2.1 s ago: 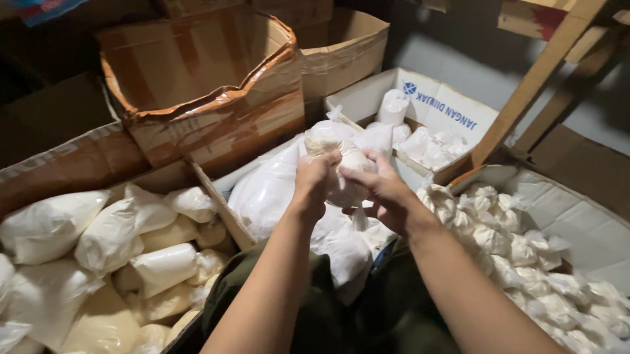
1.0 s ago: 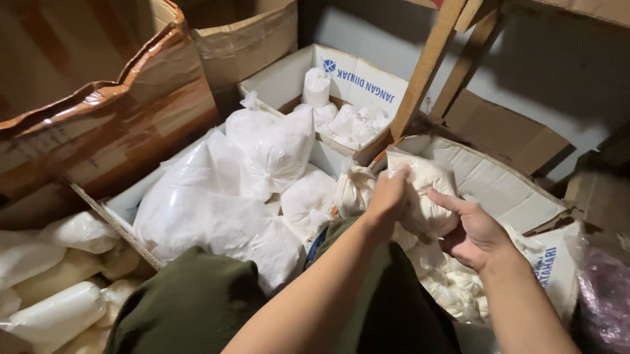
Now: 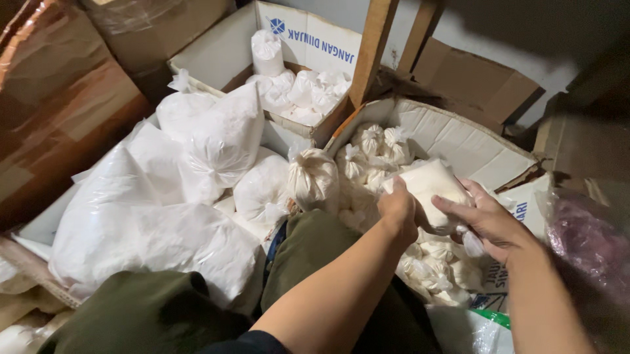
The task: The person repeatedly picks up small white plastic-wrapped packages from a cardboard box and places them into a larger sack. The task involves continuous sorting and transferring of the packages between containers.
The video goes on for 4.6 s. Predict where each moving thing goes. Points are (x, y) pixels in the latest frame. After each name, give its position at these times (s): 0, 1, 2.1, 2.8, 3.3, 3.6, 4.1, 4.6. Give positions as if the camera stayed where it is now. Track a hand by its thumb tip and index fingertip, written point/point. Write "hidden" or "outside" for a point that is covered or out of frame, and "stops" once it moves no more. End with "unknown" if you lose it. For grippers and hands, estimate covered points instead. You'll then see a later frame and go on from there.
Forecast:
small knotted bag of cream powder: (433, 195) (481, 176) (457, 198) (451, 203) (446, 204) (445, 208) (448, 194) (459, 196)
left hand: (395, 178)/(402, 194) (444, 192)/(441, 204) (451, 186)/(438, 177) (448, 180)/(448, 173) (441, 182)/(442, 168) (442, 186)/(441, 167) (438, 208)/(443, 190) (418, 236)/(423, 219)
right hand: (438, 201)/(448, 182) (479, 167)/(492, 158) (442, 185)/(453, 184) (441, 177)/(443, 178) (445, 177)/(441, 176) (445, 181)/(442, 179) (447, 193)/(458, 192) (436, 217)/(450, 200)

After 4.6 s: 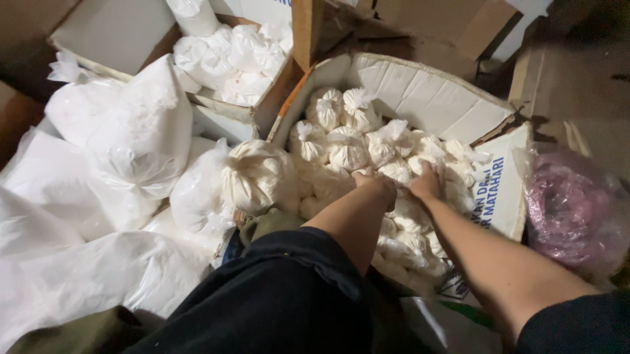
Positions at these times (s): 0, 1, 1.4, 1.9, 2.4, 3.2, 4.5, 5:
left hand: (388, 209)/(392, 188) (355, 229)/(368, 224) (296, 259)/(286, 249) outside outside outside outside outside
right hand: (406, 179)/(420, 158) (378, 211)/(379, 208) (356, 210)/(364, 207) (238, 206)/(258, 197) outside outside outside outside

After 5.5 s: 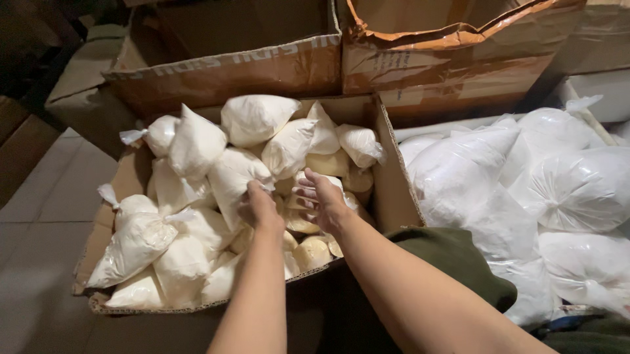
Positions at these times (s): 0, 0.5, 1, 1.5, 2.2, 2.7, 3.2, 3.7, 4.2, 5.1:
plump plastic bag of off-white powder: (236, 182) (269, 209) (275, 208) (303, 197) (307, 187) (369, 191) (560, 208) outside outside outside
left hand: (254, 181)/(261, 186) (292, 198)/(305, 212) (302, 200)/(305, 212) (324, 210)/(325, 220) (293, 167)/(301, 168) (316, 166)/(349, 153) (458, 142)/(451, 143) (595, 132)/(574, 193) outside outside
right hand: (307, 172)/(298, 182) (308, 174)/(304, 188) (312, 172)/(301, 187) (338, 156)/(308, 166) (340, 153)/(326, 140) (399, 151)/(390, 118) (606, 151)/(517, 141) outside outside outside

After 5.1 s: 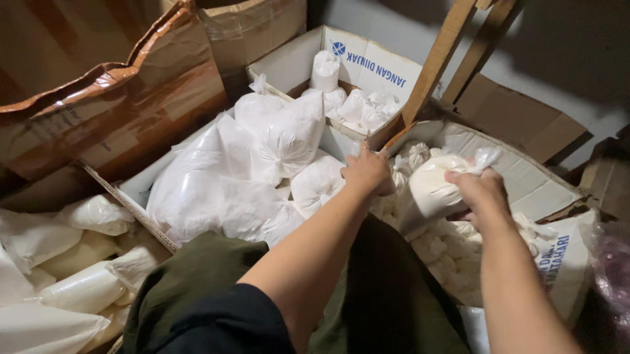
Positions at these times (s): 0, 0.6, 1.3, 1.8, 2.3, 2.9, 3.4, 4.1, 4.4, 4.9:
plump plastic bag of off-white powder: (435, 192) (409, 201) (405, 200) (403, 205) (398, 209) (381, 209) (381, 209) hidden hidden hidden
twist-topped bag of beige powder: (379, 192) (375, 186) (359, 182) (358, 182) (351, 185) hidden hidden (374, 182) stops
left hand: (383, 185)/(383, 158) (378, 170)/(379, 168) (427, 189)/(412, 166) (407, 201)/(399, 190) (400, 201)/(394, 186) (396, 198)/(389, 186) (367, 176)/(364, 168) (280, 186)/(279, 176) (210, 213)/(204, 199) (33, 292)/outside
right hand: (448, 175)/(465, 163) (415, 198)/(423, 201) (435, 195)/(422, 197) (408, 194)/(402, 205) (397, 166)/(391, 178) (410, 165)/(396, 173) (429, 162)/(414, 168) (324, 147)/(322, 142) (248, 175)/(245, 170) (34, 260)/(44, 253)

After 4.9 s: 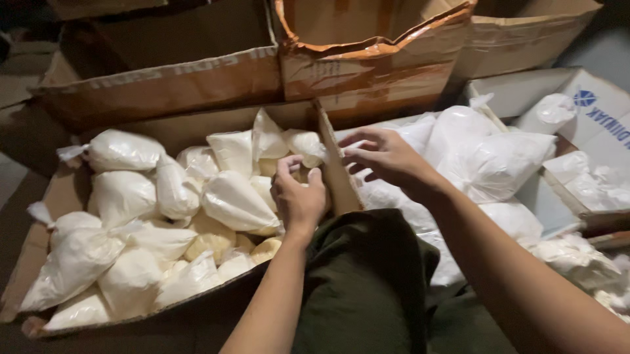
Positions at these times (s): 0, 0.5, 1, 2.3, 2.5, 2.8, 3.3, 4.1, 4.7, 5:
long knotted bag of off-white powder: (236, 204) (236, 204) (234, 198) (291, 194) (300, 190) (315, 178) (374, 164) (540, 205) (587, 251) (611, 268)
left hand: (316, 170)/(298, 159) (271, 197)/(229, 223) (269, 183)/(243, 210) (289, 190)/(300, 191) (295, 184)/(309, 183) (296, 181)/(317, 179) (334, 151)/(372, 166) (555, 190)/(546, 196) (605, 195)/(602, 208) (614, 195)/(620, 241)
right hand: (347, 151)/(341, 150) (252, 190)/(256, 187) (260, 192)/(269, 190) (291, 162)/(298, 172) (294, 149)/(303, 160) (294, 145)/(295, 150) (396, 141)/(384, 123) outside outside outside

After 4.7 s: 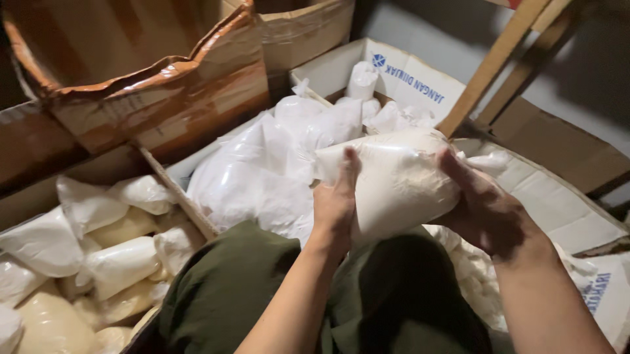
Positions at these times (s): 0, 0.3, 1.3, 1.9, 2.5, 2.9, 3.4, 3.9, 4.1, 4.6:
long knotted bag of off-white powder: (394, 184) (421, 184) (535, 170) (515, 184) (459, 169) (442, 167) (441, 171) (437, 174) stops
twist-topped bag of beige powder: (395, 195) (395, 195) (395, 195) (396, 191) (402, 189) (400, 181) stops
left hand: (346, 151)/(363, 156) (363, 144)/(392, 173) (494, 147)/(476, 152) (463, 221)/(441, 205) (462, 223)/(447, 208) (460, 216)/(436, 178) (443, 174)/(432, 145) (443, 171)/(431, 147) (449, 171)/(429, 144) (435, 169)/(428, 151)
right hand: (449, 152)/(411, 152) (475, 155)/(452, 157) (564, 152)/(582, 145) (532, 173)/(551, 167) (468, 154)/(483, 158) (436, 159)/(449, 156) (460, 150)/(445, 164) (444, 154)/(420, 167) (446, 156)/(424, 174) (445, 145)/(428, 159)

